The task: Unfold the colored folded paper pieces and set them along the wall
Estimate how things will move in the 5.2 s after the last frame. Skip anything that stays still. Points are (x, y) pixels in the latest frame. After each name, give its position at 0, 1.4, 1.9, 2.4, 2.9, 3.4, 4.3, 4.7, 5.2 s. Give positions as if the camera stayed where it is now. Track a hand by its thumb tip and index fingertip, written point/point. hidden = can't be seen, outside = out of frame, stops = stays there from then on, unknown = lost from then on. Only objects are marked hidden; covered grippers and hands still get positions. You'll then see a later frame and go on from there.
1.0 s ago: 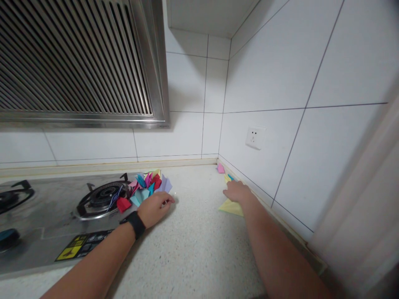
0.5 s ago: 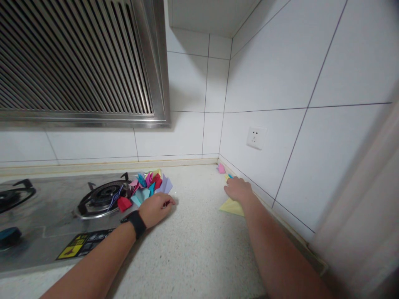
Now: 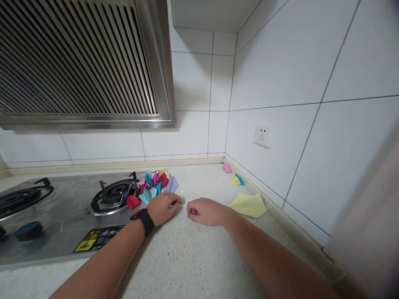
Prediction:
small teal folded paper: hidden hidden (151, 181) (182, 188) (186, 193) (189, 193) (187, 192) (186, 187) (185, 188)
left hand: (179, 204)/(182, 205) (158, 185)/(155, 179) (155, 184)/(154, 179) (181, 195)/(180, 183) (185, 193)/(185, 188) (190, 205)/(191, 188) (189, 204)/(189, 196) (186, 197)/(185, 193) (184, 192)/(186, 184)
right hand: (193, 218)/(193, 218) (195, 214)/(196, 216) (195, 214)/(196, 216) (196, 203)/(192, 197) (193, 200)/(191, 188) (195, 195)/(193, 191) (196, 192)/(193, 192) (198, 189)/(195, 191) (193, 197)/(193, 184)

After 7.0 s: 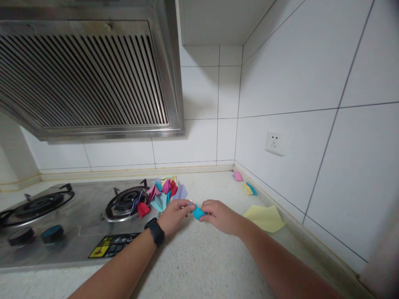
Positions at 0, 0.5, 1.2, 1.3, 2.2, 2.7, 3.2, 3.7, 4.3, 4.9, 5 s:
small teal folded paper: (199, 213) (200, 211) (198, 205) (197, 206) (199, 213) (200, 207) (200, 209) (200, 206) stops
right hand: (200, 220)/(204, 221) (203, 213)/(204, 214) (205, 208)/(205, 209) (204, 209)/(204, 210) (203, 213)/(206, 213) (206, 208)/(206, 209) (207, 210)/(207, 211) (207, 206)/(206, 204) (204, 208)/(205, 209) stops

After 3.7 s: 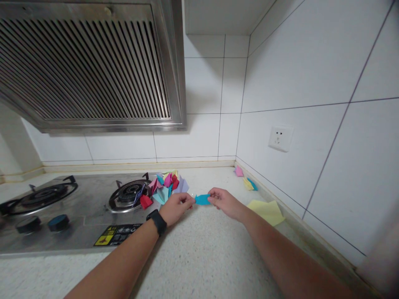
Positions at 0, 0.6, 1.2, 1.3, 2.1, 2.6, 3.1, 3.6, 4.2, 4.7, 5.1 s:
small teal folded paper: (202, 199) (203, 202) (201, 199) (201, 199) (201, 198) (201, 190) (199, 196) (200, 204) (204, 206) (202, 194) (212, 184)
left hand: (195, 200)/(193, 207) (195, 198)/(193, 205) (199, 202)/(197, 203) (198, 200)/(195, 204) (199, 196)/(198, 201) (202, 200)/(201, 206) (200, 202)/(197, 208) (199, 199)/(198, 204) (200, 199)/(200, 205) (200, 198)/(199, 204) (209, 187)/(208, 192)
right hand: (209, 199)/(208, 198) (206, 201)/(207, 203) (206, 198)/(206, 200) (205, 200)/(206, 202) (207, 201)/(207, 203) (204, 200)/(206, 197) (205, 200)/(205, 198) (203, 206)/(203, 203) (207, 208)/(208, 207) (204, 197)/(203, 197) (221, 182)/(220, 179)

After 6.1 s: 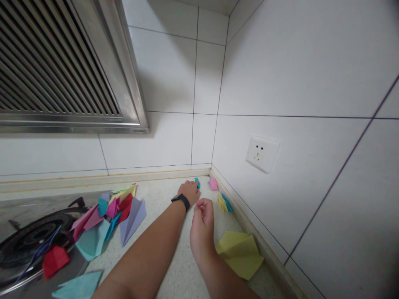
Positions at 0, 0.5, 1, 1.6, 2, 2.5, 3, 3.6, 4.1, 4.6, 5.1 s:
small teal folded paper: (197, 183) (202, 184) stops
lavender paper airplane: (133, 219) (133, 219) (133, 219) (133, 219) (133, 219) (133, 219) (133, 219) (133, 219) (134, 216) (149, 214) (151, 221)
narrow red folded paper: (125, 207) (125, 207) (125, 207) (125, 207) (125, 207) (125, 207) (125, 207) (125, 207) (125, 207) (134, 213) (128, 220)
left hand: (200, 191)/(201, 183) (204, 194)/(202, 188) (209, 197)/(208, 187) (209, 197)/(210, 187) (209, 197)/(210, 188) (188, 174)/(193, 171) (147, 290)/(164, 288) (141, 260)/(145, 246) (129, 247)/(130, 238) (130, 237)/(135, 222) (121, 233)/(122, 227)
right hand: (199, 207)/(198, 205) (197, 207)/(195, 205) (195, 207)/(193, 207) (193, 208)/(191, 208) (192, 207)/(190, 208) (193, 208)/(193, 206) (171, 224)/(171, 227) (160, 244)/(158, 247) (159, 254)/(156, 257) (169, 240)/(165, 238) (156, 249)/(152, 244)

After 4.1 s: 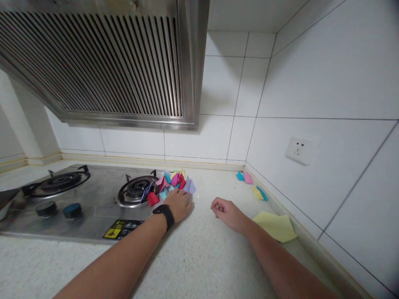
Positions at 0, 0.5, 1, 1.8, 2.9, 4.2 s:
lavender paper airplane: (190, 187) (203, 186) (207, 190) (211, 190) (209, 183) (209, 188)
narrow red folded paper: (182, 181) (192, 185) stops
left hand: (193, 202)/(191, 199) (198, 194)/(197, 187) (197, 187)/(192, 187) (208, 205)/(203, 208) (205, 199)/(201, 201) (208, 203)/(206, 204)
right hand: (214, 210)/(212, 211) (219, 204)/(216, 202) (213, 205)/(208, 203) (213, 202)/(213, 202) (214, 197)/(216, 201) (215, 200)/(213, 198)

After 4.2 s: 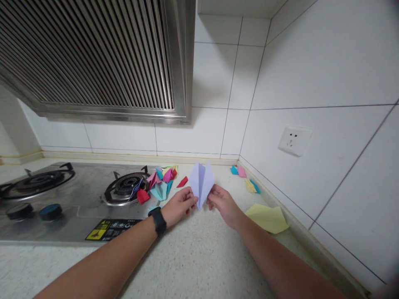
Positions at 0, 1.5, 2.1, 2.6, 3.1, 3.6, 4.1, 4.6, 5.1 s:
left hand: (200, 198)/(198, 199) (199, 201)/(199, 194) (192, 199)/(192, 199) (190, 200)/(193, 194) (191, 201)/(195, 195) (192, 201)/(197, 196) (193, 203)/(198, 199) stops
right hand: (208, 195)/(205, 193) (204, 201)/(199, 193) (204, 203)/(198, 201) stops

